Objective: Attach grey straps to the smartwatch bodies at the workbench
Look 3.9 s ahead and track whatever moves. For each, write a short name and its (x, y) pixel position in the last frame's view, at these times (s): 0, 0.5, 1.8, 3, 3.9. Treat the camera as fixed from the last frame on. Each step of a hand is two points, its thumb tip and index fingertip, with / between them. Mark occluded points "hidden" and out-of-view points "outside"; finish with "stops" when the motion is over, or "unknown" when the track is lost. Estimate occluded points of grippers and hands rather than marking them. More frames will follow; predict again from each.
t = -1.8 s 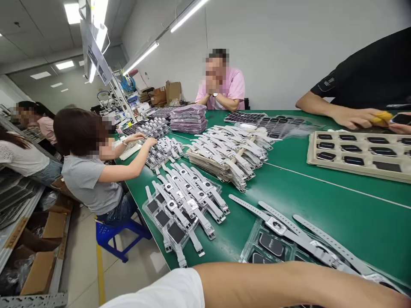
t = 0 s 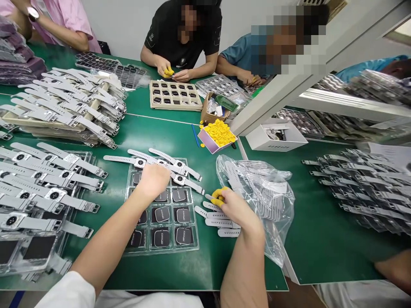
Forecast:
square smartwatch body: hidden (193, 163) (201, 174) (166, 140) (202, 177)
grey buckle strap: hidden (212, 170) (203, 190) (179, 169) hidden
grey perforated strap: (214, 199) (206, 180) (198, 207) (196, 175) (206, 191)
left hand: (159, 179)/(162, 181) (190, 170)/(191, 168) (195, 178)/(206, 173) (177, 141)/(172, 141) (198, 180)/(211, 176)
right hand: (216, 198)/(214, 200) (231, 204)/(216, 194) (207, 179)/(206, 189) (198, 180)/(197, 186) (206, 178)/(206, 189)

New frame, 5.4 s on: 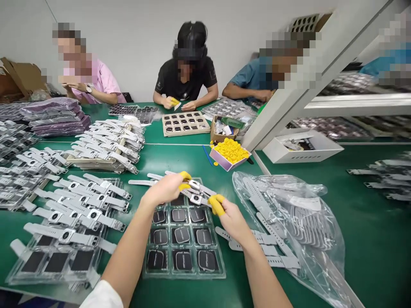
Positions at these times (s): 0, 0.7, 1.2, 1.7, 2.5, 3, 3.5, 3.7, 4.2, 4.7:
square smartwatch body: (196, 198) (178, 194) (159, 182) stops
square smartwatch body: (159, 216) (159, 216) (159, 216) (157, 191) (212, 189) (218, 188) (212, 188) (202, 184) (203, 178) (211, 192)
grey buckle strap: (205, 202) (195, 200) (171, 190) stops
grey perforated strap: (186, 192) (165, 190) (141, 181) stops
grey buckle strap: hidden hidden hidden (245, 193) (220, 199) (226, 199) (223, 197) (222, 204) (203, 202) (203, 207)
grey perforated strap: hidden hidden hidden hidden (226, 221) (229, 223) (229, 225) (229, 226) (215, 191) (216, 200)
left hand: (183, 186)/(191, 183) (163, 189)/(165, 187) (155, 198)/(155, 191) (154, 194)/(154, 192) (208, 192)/(223, 189) (214, 193)/(224, 186) (213, 195)/(219, 185) (217, 189)/(213, 185) (205, 183)/(209, 177) (206, 194)/(220, 189)
right hand: (210, 199)/(209, 207) (207, 199)/(207, 197) (255, 201)/(264, 198) (249, 199)/(241, 192) (218, 196)/(212, 201) (224, 192)/(222, 201) (222, 191)/(219, 201) (222, 191)/(213, 200) (215, 194)/(213, 202) (218, 196)/(217, 205)

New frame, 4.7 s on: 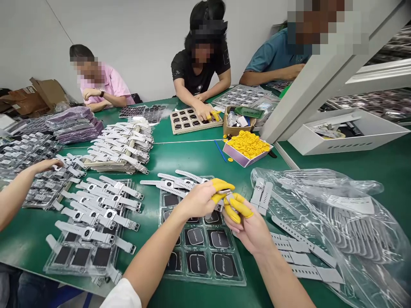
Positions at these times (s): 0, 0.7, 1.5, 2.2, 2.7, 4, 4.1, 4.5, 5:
square smartwatch body: (224, 192) (226, 191) (231, 194) (210, 199) (171, 200) stops
square smartwatch body: (213, 216) (213, 216) (213, 216) (213, 216) hidden (217, 215) (221, 206) (218, 181) (223, 190)
grey buckle strap: (215, 209) (216, 216) (220, 210) (223, 205) (184, 203) (180, 200) stops
grey perforated strap: (229, 201) (234, 200) (236, 202) (198, 194) (161, 196) (153, 191) stops
grey buckle strap: hidden hidden hidden hidden hidden hidden (251, 192) (260, 193) (228, 200)
grey perforated strap: hidden hidden hidden hidden hidden hidden hidden (256, 204) (233, 221)
left hand: (218, 194)/(234, 189) (217, 196)/(236, 188) (226, 198)/(240, 191) (199, 191)/(213, 181) (156, 194)/(164, 195) (210, 212)/(210, 214) (216, 208)/(215, 210) (220, 187)/(222, 180) (219, 193)/(235, 189)
right hand: (231, 197)/(231, 207) (235, 195)/(235, 204) (236, 194)/(237, 205) (219, 199)/(218, 203) (192, 207)/(190, 204) (261, 205)/(261, 200) (261, 203)/(258, 197) (255, 190)/(258, 187) (227, 197)/(228, 203)

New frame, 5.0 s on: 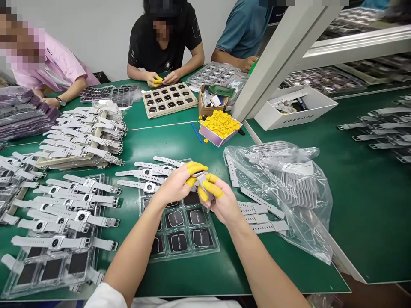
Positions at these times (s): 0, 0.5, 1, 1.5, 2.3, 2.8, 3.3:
square smartwatch body: (198, 174) (200, 173) (201, 174) (195, 173) (183, 162) (200, 177) (200, 180)
grey buckle strap: (203, 183) (206, 184) (207, 182) (211, 193) (190, 187) (193, 201) hidden
grey perforated strap: (208, 202) (211, 204) (209, 205) (215, 211) (201, 176) (205, 184) (206, 188)
left hand: (195, 177)/(209, 171) (195, 178)/(210, 170) (199, 179)/(209, 172) (205, 177)/(202, 172) (188, 164)/(189, 155) (194, 180)/(209, 171) (201, 185)/(205, 178)

